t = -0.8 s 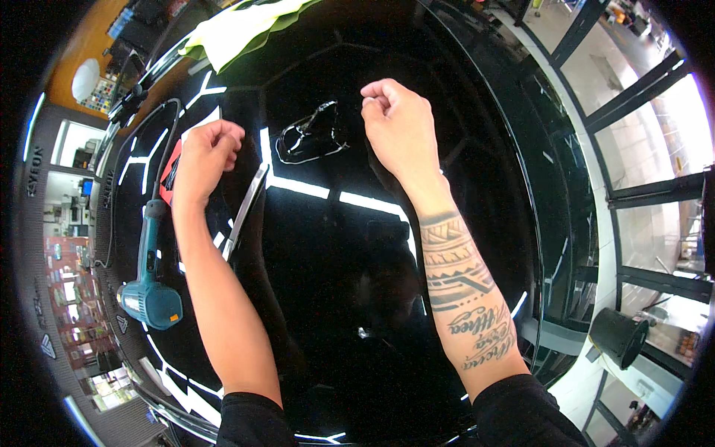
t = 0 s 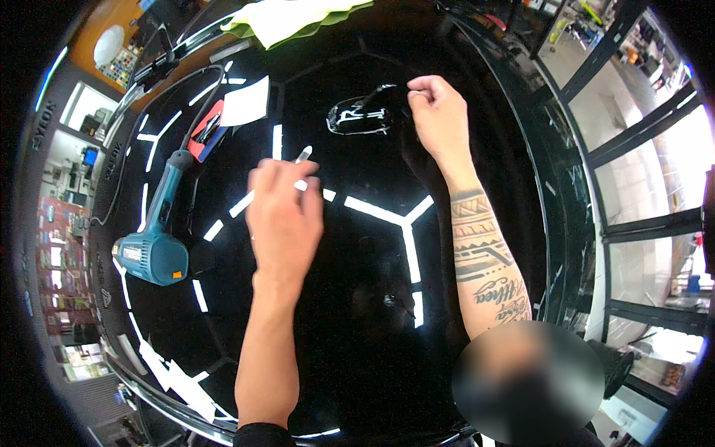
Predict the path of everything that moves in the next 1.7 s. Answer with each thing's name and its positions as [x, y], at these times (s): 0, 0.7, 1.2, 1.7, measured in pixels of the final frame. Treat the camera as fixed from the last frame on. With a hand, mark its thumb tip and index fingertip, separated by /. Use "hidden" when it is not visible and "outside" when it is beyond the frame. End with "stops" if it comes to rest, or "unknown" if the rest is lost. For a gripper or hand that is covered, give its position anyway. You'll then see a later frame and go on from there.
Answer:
crumpled scrap of black vinyl film: [361, 113] [352, 114] [367, 112] [376, 110]
left hand: [311, 185]/[311, 169] [392, 222]/[392, 214] [373, 246]/[378, 246] [351, 238]/[366, 236]
right hand: [415, 92]/[414, 86] [367, 136]/[352, 120] [368, 155]/[355, 126] [339, 144]/[348, 118]

